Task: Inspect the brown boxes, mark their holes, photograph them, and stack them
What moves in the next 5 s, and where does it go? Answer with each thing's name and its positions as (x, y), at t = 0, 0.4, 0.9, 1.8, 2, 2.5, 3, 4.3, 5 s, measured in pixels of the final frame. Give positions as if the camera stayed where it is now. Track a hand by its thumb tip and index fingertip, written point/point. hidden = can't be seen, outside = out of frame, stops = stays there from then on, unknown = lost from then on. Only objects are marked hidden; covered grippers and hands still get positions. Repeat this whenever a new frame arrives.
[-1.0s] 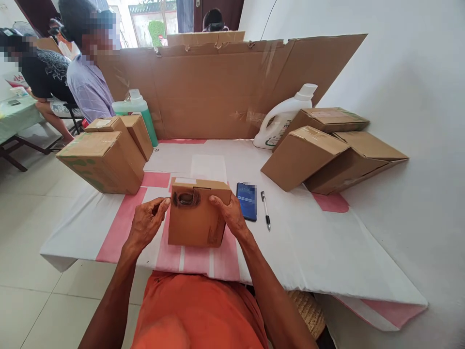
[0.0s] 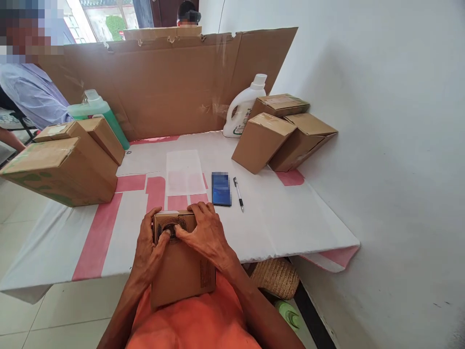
flat brown box with circled hole and printed text: (183, 262) (186, 254) (190, 249) (190, 252) (192, 254) (193, 250) (187, 251) (204, 212) (175, 218)
black and clear pen: (238, 194) (237, 188) (226, 210) (207, 225) (196, 206) (238, 190) (223, 191) stops
dark smartphone: (222, 189) (222, 189) (222, 189) (222, 189) (222, 189) (222, 189) (219, 186) (179, 221) (227, 185)
left hand: (167, 228)/(159, 209) (173, 231)/(160, 207) (184, 235)/(170, 206) (186, 237)/(171, 206) (184, 237)/(168, 207) (180, 233)/(163, 208) (175, 231)/(155, 207) (173, 214)/(161, 194) (160, 208)/(151, 198)
right hand: (174, 226)/(182, 214) (233, 195)/(237, 198) (219, 202)/(220, 203) (207, 217)/(207, 223) (211, 193)/(211, 200) (238, 194)/(241, 196) (213, 197)/(220, 197) (191, 225)/(173, 231) (231, 184)/(230, 189)

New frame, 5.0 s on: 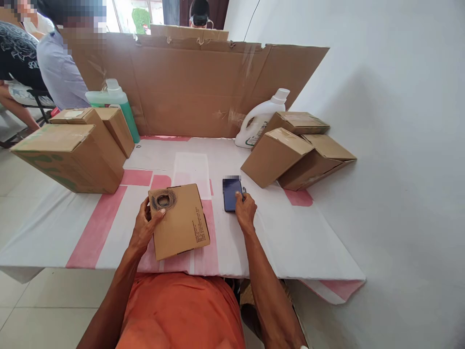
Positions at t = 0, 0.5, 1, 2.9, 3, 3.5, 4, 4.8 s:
flat brown box with circled hole and printed text: (179, 221) (174, 218) (134, 243) hidden hidden (65, 187) stops
taped brown box with small corner hole: (275, 157) (275, 157) (275, 157) (280, 154) (282, 153) (204, 152) (181, 193) (198, 198)
left hand: (165, 208)/(155, 196) (148, 214)/(153, 205) (86, 248)/(98, 220) (272, 139)/(262, 144) (272, 139)/(265, 146) (184, 168)/(186, 159) unknown
right hand: (238, 194)/(235, 198) (201, 227)/(201, 210) (161, 208)/(158, 203) (272, 167)/(283, 166) (273, 166)/(283, 165) (206, 177)/(215, 159) (185, 218)/(193, 204) (229, 224)/(212, 218)

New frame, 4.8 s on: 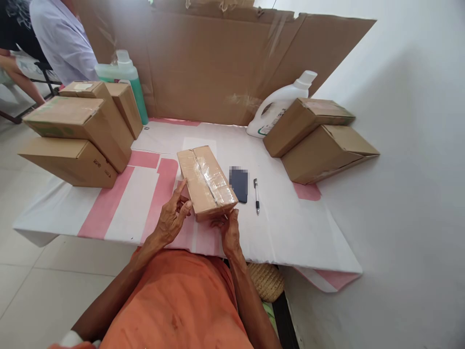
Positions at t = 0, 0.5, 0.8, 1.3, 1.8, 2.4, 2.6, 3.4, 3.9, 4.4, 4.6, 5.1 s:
taped brown box with small corner hole: (206, 181) (220, 190) (228, 183) (211, 191) (186, 239) (226, 235) (233, 242) (198, 229) (191, 232) (177, 229) (176, 231) (192, 236)
black and clear pen: (256, 196) (256, 196) (256, 196) (256, 196) (256, 196) (256, 196) (256, 196) (256, 194) (248, 218) (235, 216) (242, 219) (279, 200)
left hand: (190, 201)/(187, 180) (192, 190)/(190, 178) (195, 180)/(189, 178) (177, 178)/(172, 168) (178, 191)/(169, 170) (195, 199)/(192, 198) (205, 202)/(199, 201) (206, 212)/(198, 197) (208, 212)/(198, 196) (206, 215)/(195, 197) (204, 215)/(194, 196) (199, 212)/(188, 195)
right hand: (235, 208)/(218, 203) (264, 207)/(241, 207) (273, 195)/(243, 183) (215, 192)/(219, 175) (188, 227)/(198, 206) (201, 201)/(200, 188) (209, 206)/(207, 193) (255, 200)/(259, 202) (224, 203)/(224, 205) (209, 204)/(209, 208) (214, 208)/(216, 214) (268, 208)/(267, 209)

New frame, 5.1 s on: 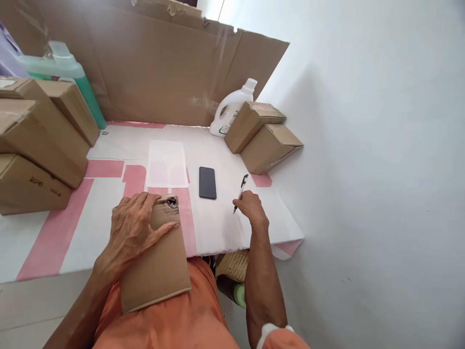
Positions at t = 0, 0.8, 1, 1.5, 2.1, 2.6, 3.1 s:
taped brown box with small corner hole: (155, 254) (153, 255) (150, 257) (150, 256) (143, 257) (151, 253) (152, 245)
dark smartphone: (208, 182) (208, 182) (208, 196) (196, 227) (181, 236) (196, 214) (214, 192)
left hand: (171, 218)/(158, 203) (168, 225)/(155, 205) (158, 232)/(153, 208) (143, 219)/(148, 205) (141, 215)/(147, 203) (140, 212)/(146, 202) (139, 200)/(146, 196)
right hand: (234, 201)/(233, 202) (199, 191)/(207, 193) (200, 199)/(206, 204) (201, 252)/(178, 246) (209, 236)/(163, 258) (218, 214)/(185, 224) (220, 190)/(219, 201)

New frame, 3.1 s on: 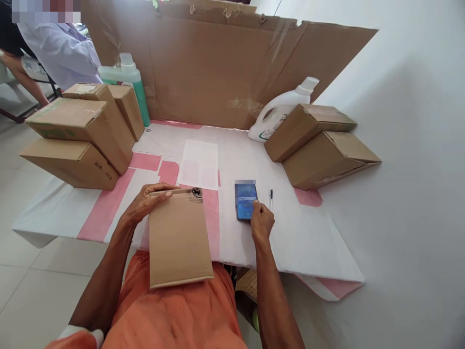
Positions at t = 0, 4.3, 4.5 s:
taped brown box with small corner hole: (179, 238) (62, 188) (62, 188)
brown box with torn corner and loose flap: (329, 160) (192, 170) (206, 177)
left hand: (174, 193)/(178, 191) (168, 161)/(181, 163) (174, 187)/(180, 182)
right hand: (254, 199)/(250, 211) (184, 218)/(204, 200) unknown

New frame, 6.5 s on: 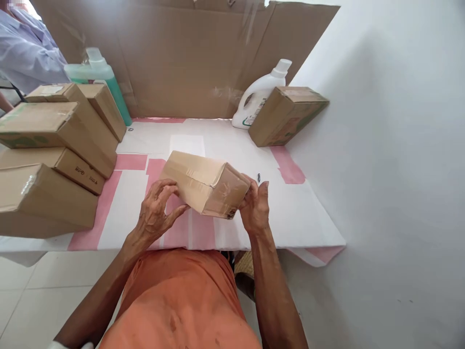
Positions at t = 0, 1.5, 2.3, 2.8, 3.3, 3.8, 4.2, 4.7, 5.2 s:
brown box with torn corner and loose flap: (206, 184) (142, 243) (179, 252) (177, 235) (172, 250) (173, 252) stops
black and clear pen: (259, 179) (259, 179) (259, 179) (274, 210) (262, 232) (265, 248) (324, 213) (253, 191) (236, 184)
left hand: (189, 204)/(181, 193) (118, 217)/(115, 199) (185, 202)/(180, 199) (172, 190)/(181, 190) (175, 199)/(184, 203) (175, 202)/(184, 205) (174, 200)/(182, 203) (174, 201)/(178, 202) (175, 197)/(179, 199)

